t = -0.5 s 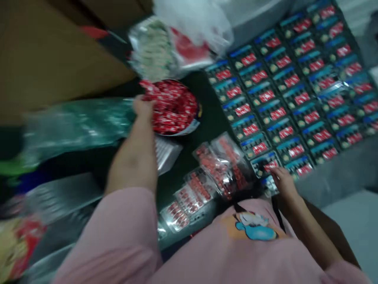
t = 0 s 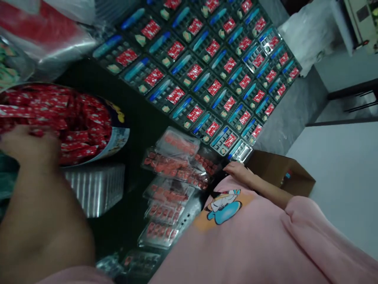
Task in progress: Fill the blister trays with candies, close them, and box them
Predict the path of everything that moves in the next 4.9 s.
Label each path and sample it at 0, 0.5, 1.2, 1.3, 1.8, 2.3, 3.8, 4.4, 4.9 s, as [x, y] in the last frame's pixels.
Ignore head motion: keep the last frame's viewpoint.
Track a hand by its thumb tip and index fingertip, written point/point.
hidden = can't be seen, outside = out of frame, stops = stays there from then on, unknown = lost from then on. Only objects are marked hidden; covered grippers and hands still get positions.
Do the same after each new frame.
red candy packet: hidden [209, 155] [247, 152] [245, 154] [243, 153] hidden [241, 152] stops
clear lid with red print: hidden hidden hidden hidden hidden hidden [197, 183] [231, 148] [275, 102]
right hand: [226, 171]/[223, 173] [223, 166]/[220, 157] [249, 153]/[248, 148] [247, 152]/[247, 148] [246, 152]/[244, 150] [234, 165]/[230, 164] [199, 170]/[195, 165] [251, 144]/[238, 144] [281, 101]/[273, 96]

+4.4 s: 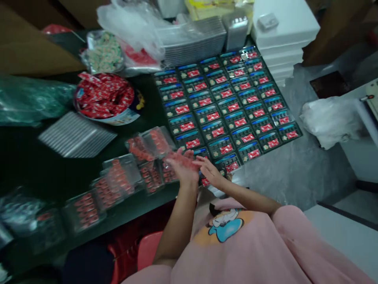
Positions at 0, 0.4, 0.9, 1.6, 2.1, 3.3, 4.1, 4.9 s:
clear lid with red print: [183, 162] [247, 144] [288, 137] [286, 132] [289, 131] stops
clear lid with red print: hidden hidden hidden hidden hidden [161, 135] [286, 116] [280, 113]
left hand: [166, 158]/[181, 149] [233, 133]/[246, 127] [281, 135]/[277, 130] [278, 132]/[275, 125] [278, 131]/[276, 125] [173, 151]/[170, 142] [276, 118]/[270, 110] [273, 119]/[269, 108]
right hand: [200, 167]/[193, 163] [255, 147]/[253, 141] [299, 136]/[296, 135] [295, 125]/[292, 123] [298, 126]/[298, 123] [217, 145]/[213, 144] [293, 112]/[291, 111] [287, 110]/[283, 112]

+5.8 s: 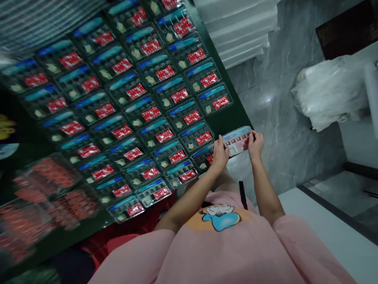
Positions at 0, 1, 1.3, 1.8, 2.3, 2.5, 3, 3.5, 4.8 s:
clear lid with red print: hidden [59, 180] [59, 180] [63, 179] [46, 179] [91, 172] [217, 119] [214, 101] [239, 140]
filled blister tray: [216, 100] [216, 100] [216, 100] [216, 100] [216, 100] [216, 100] [216, 100] [214, 101] [239, 141]
left hand: [227, 148]/[222, 134] [51, 202]/[29, 201] [45, 200]/[37, 192] [50, 204]/[38, 197] [61, 202]/[64, 190] [83, 196]/[81, 187] [201, 121]/[202, 119] [203, 105]/[196, 96] [228, 145]/[221, 133]
right hand: [251, 135]/[250, 132] [92, 186]/[94, 181] [75, 179]/[70, 173] [77, 175]/[74, 166] [58, 184]/[69, 170] [101, 173]/[112, 147] [228, 114]/[229, 111] [226, 95]/[228, 90] [252, 134]/[252, 129]

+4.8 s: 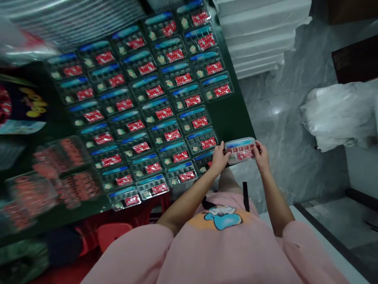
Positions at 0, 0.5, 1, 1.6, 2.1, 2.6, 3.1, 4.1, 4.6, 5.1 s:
clear lid with red print: hidden hidden [38, 174] [34, 173] [78, 167] [195, 111] [214, 87] [239, 125] [241, 151] [238, 154]
filled blister tray: [217, 88] [217, 88] [217, 88] [217, 88] [217, 88] [217, 88] [215, 89] [239, 126] [241, 152] [238, 155]
left hand: [229, 153]/[224, 141] [134, 162]/[124, 153] [48, 161]/[37, 155] [50, 176]/[20, 171] [84, 184]/[69, 157] [174, 109]/[183, 100] [201, 87]/[200, 76] [224, 123]/[229, 112] [229, 150]/[234, 143] [179, 147]/[179, 135]
right hand: [253, 146]/[254, 141] [203, 152]/[203, 145] [86, 186]/[86, 184] [88, 184]/[90, 181] [74, 175]/[75, 152] [204, 104]/[210, 97] [225, 78]/[226, 72] [252, 117]/[254, 114] [255, 147]/[255, 144] [220, 146]/[219, 138]

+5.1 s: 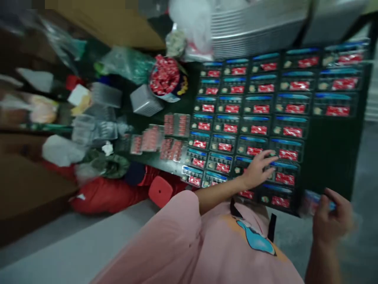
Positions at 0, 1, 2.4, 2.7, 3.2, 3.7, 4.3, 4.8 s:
clear lid with red print: [182, 125] [177, 130] [328, 107] [335, 99] [338, 107] [346, 127] [329, 212] [326, 209]
filled blister tray: [334, 106] [334, 106] [334, 106] [334, 106] [337, 108] [344, 127] [325, 212] [324, 210]
left hand: [272, 169]/[277, 159] [174, 136]/[174, 127] [302, 105]/[301, 94] [317, 96]/[318, 83] [318, 103]/[320, 92] [329, 121]/[327, 106] [312, 200]/[319, 192] [312, 199]/[319, 186]
right hand: [321, 197]/[325, 188] [188, 118]/[184, 114] [348, 102]/[351, 94] [359, 91]/[359, 85] [360, 98]/[354, 99] [377, 118]/[367, 119] [362, 224]/[356, 216] [365, 223]/[360, 216]

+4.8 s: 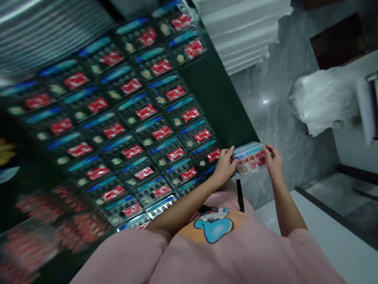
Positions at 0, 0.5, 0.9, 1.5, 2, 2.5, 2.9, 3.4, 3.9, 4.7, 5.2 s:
clear lid with red print: hidden [21, 235] [35, 234] [43, 203] outside [143, 125] [184, 51] [191, 47] [222, 84] [258, 164] [257, 169]
filled blister tray: [188, 48] [188, 48] [188, 48] [188, 48] [188, 48] [188, 48] [188, 48] [193, 52] [223, 88] [252, 158] [256, 162]
left hand: [238, 160]/[237, 147] [140, 186]/[135, 175] [80, 227]/[73, 223] [62, 250]/[61, 242] [49, 235]/[38, 213] [157, 135]/[162, 114] [181, 59]/[164, 42] [186, 55]/[177, 44] [214, 90]/[207, 73] [240, 161]/[238, 148] [242, 164]/[236, 148]
right hand: [269, 151]/[267, 146] [186, 172]/[181, 167] [73, 197]/[68, 198] [54, 174]/[51, 173] [80, 226]/[68, 220] [187, 117]/[190, 102] [204, 53]/[205, 48] [206, 51]/[205, 47] [232, 85]/[235, 82] [267, 157]/[265, 151] [275, 159]/[272, 152]

